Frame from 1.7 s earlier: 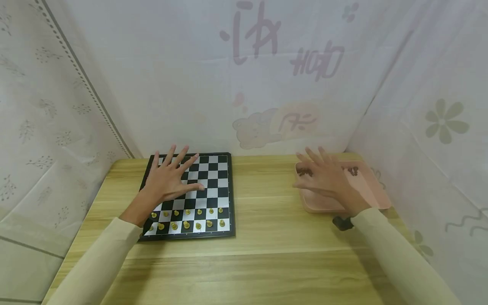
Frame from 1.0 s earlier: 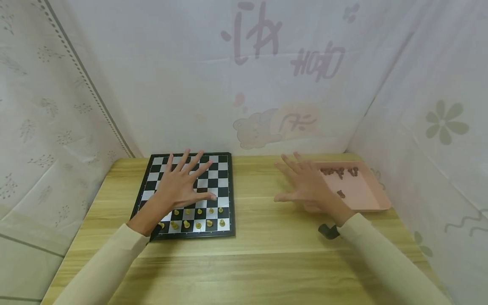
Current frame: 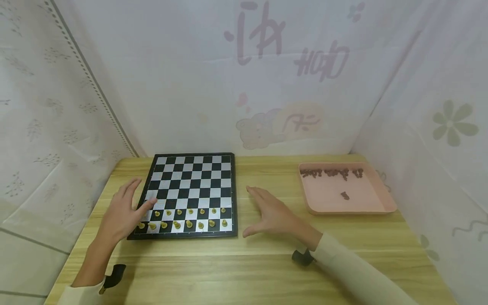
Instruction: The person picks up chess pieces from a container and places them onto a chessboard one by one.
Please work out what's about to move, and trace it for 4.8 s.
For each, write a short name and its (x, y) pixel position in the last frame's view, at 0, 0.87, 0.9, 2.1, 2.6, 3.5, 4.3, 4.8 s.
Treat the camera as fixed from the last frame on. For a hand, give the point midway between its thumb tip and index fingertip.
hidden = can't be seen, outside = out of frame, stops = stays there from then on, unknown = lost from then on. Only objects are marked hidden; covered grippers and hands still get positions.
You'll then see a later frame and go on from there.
black and white chessboard: (189, 193) (189, 193) (189, 193) (194, 193) (200, 194) (213, 195) (227, 196) (234, 197)
left hand: (155, 189) (142, 207) (143, 208) (149, 209) (155, 209) (171, 210) (185, 212) (193, 213)
right hand: (254, 210) (244, 215) (244, 215) (249, 218) (255, 219) (270, 220) unknown

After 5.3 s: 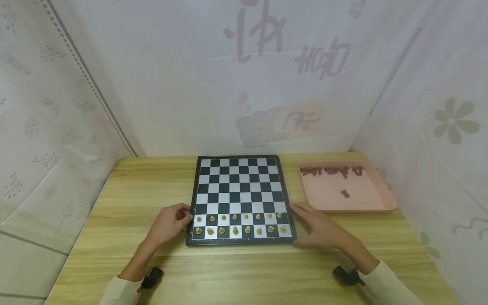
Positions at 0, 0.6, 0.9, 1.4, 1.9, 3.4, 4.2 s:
left hand: (199, 215) (202, 216) (202, 216) (198, 208) (198, 197) (204, 190) (204, 190)
right hand: (300, 224) (303, 225) (304, 226) (313, 222) (330, 193) (333, 168) (331, 172)

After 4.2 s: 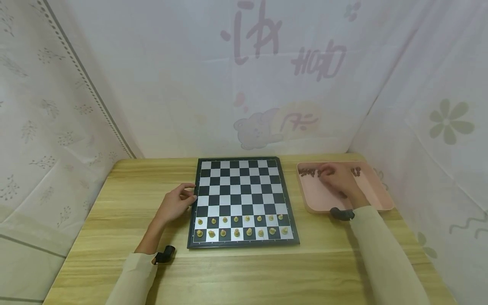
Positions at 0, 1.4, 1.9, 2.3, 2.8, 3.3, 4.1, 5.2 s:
dark brown chess rook: (320, 174) (317, 178) (317, 176) (315, 175) (308, 172) (299, 164) (273, 156) (245, 154)
right hand: (329, 173) (329, 178) (327, 175) (327, 174) (319, 170) (307, 164) (281, 158) (252, 155)

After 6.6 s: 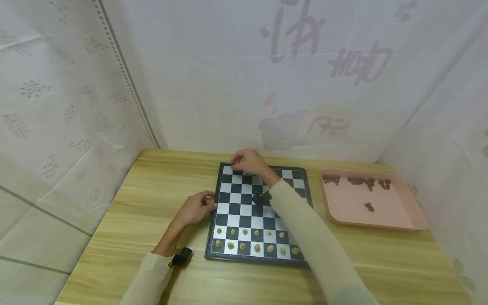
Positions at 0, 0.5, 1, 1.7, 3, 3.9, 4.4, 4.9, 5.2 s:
right hand: (239, 166) (236, 170) (236, 171) (249, 168) (327, 176) (382, 194) (377, 208) (372, 204) (370, 203)

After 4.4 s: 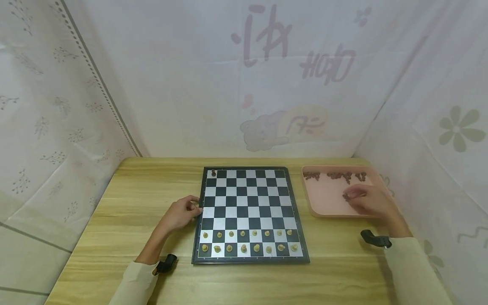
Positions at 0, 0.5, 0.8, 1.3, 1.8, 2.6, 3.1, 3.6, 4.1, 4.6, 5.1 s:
dark brown chess knight: (346, 197) (342, 195) (342, 195) (338, 191) (335, 185) (324, 178) (310, 173) (297, 169) (280, 166) (264, 163) (247, 162)
right hand: (356, 198) (352, 194) (350, 194) (348, 193) (343, 187) (334, 180) (321, 173) (305, 171) (287, 167) (271, 164) (255, 164)

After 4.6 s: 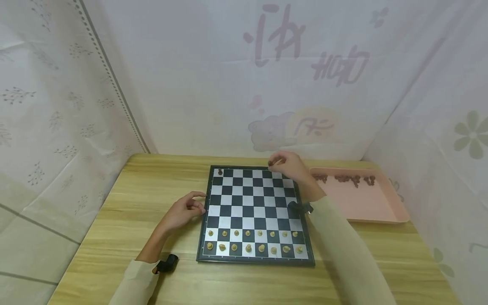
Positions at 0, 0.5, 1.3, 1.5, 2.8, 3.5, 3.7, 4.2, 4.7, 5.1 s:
dark brown chess knight: (271, 164) (254, 162) (235, 167) (232, 168) (229, 170) stops
right hand: (278, 165) (262, 164) (242, 169) (239, 170) (237, 173) (266, 170) (278, 170) (315, 169) (336, 171) (331, 174)

